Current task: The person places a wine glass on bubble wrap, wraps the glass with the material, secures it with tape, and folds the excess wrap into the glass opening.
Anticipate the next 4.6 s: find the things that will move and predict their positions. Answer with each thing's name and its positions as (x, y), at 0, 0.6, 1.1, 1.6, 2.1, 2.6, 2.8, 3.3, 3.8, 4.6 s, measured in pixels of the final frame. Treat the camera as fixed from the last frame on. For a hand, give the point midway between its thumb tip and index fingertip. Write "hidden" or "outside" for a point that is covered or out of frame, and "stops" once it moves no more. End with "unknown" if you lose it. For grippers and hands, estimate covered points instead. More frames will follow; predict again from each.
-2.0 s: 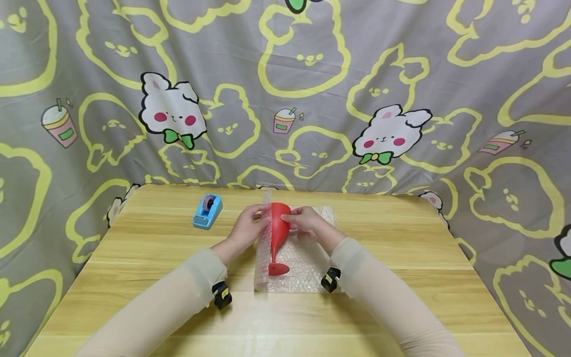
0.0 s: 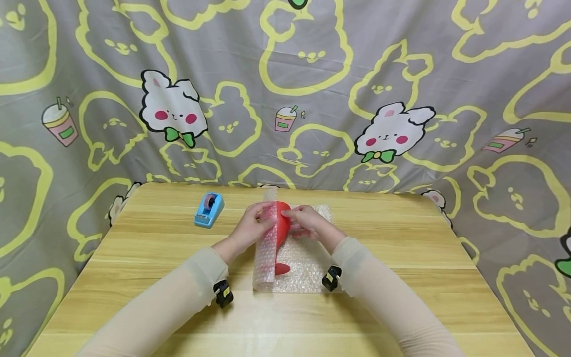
right hand: (284, 216) (283, 218) (286, 217) (289, 217) (291, 218) (289, 219) (290, 220) (292, 220) (296, 219) (298, 219)

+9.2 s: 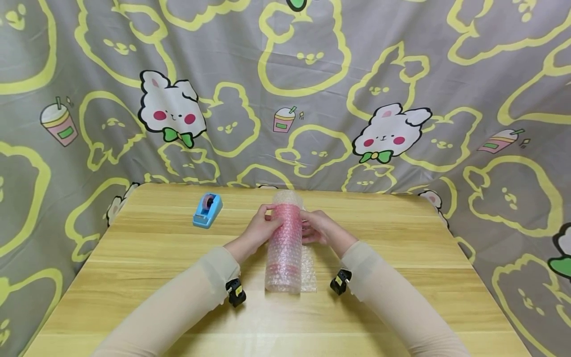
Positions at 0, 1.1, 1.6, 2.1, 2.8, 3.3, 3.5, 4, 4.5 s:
right hand: (296, 220) (301, 221) (299, 218) (301, 219) (303, 221) (303, 221) (302, 221) (307, 221) (308, 220)

